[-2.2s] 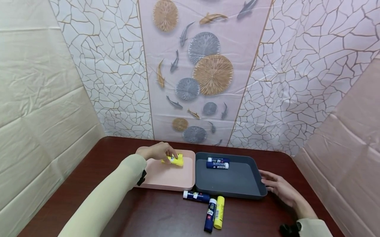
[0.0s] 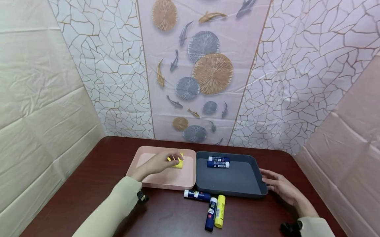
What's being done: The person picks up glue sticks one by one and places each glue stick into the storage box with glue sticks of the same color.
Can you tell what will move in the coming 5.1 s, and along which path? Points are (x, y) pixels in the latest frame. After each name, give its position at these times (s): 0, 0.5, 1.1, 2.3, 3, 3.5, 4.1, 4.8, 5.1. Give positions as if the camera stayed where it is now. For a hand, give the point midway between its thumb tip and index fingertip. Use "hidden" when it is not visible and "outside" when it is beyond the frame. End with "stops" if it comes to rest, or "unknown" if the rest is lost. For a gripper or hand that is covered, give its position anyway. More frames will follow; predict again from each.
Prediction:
left hand: (185, 161) (190, 173) (199, 186) (200, 200) (201, 200) (199, 200) stops

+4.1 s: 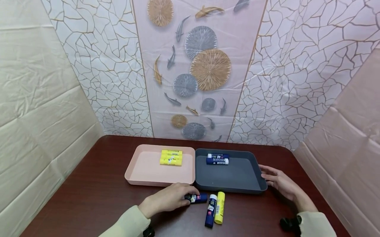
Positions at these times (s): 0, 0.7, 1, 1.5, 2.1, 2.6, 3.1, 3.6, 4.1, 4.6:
blue glue stick: (194, 197) (193, 195) (193, 195) (196, 191) (209, 177) (219, 168) (223, 160) (225, 159) (222, 157) (222, 160)
left hand: (199, 198) (198, 195) (198, 195) (200, 191) (213, 177) (222, 168) (226, 160) stops

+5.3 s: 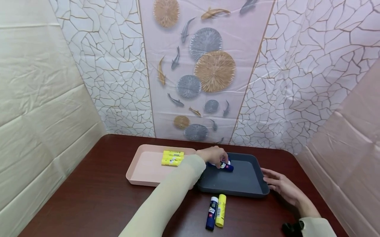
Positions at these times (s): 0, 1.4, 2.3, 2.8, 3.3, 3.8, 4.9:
blue glue stick: (223, 166) (222, 169) (225, 183) stops
left hand: (227, 165) (226, 166) (226, 170) (218, 186) (215, 197) (219, 206) (214, 206)

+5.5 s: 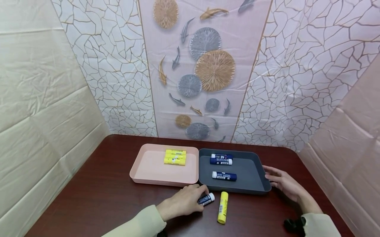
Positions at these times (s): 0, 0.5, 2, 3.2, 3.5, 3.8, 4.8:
blue glue stick: (203, 201) (200, 202) (212, 183) (223, 159) (225, 160) (226, 161) (223, 167)
left hand: (210, 201) (206, 202) (218, 182) (228, 159) (230, 159) (232, 160) (229, 166)

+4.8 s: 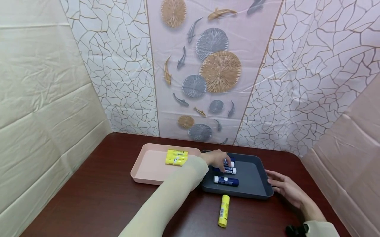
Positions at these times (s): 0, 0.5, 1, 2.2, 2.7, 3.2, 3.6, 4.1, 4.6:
left hand: (231, 168) (230, 170) (230, 166) (217, 168) (223, 182) (229, 201) (234, 211) (227, 216) (225, 207)

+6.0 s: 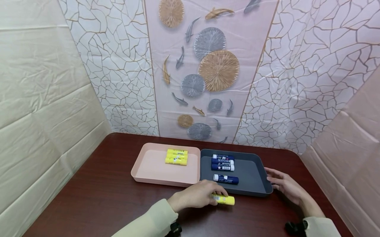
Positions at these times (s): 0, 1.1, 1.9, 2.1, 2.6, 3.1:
yellow glue stick: (221, 199) (188, 166) (178, 160) (179, 162) (176, 165) (175, 165)
left hand: (226, 199) (193, 165) (182, 159) (183, 160) (180, 162) (178, 163)

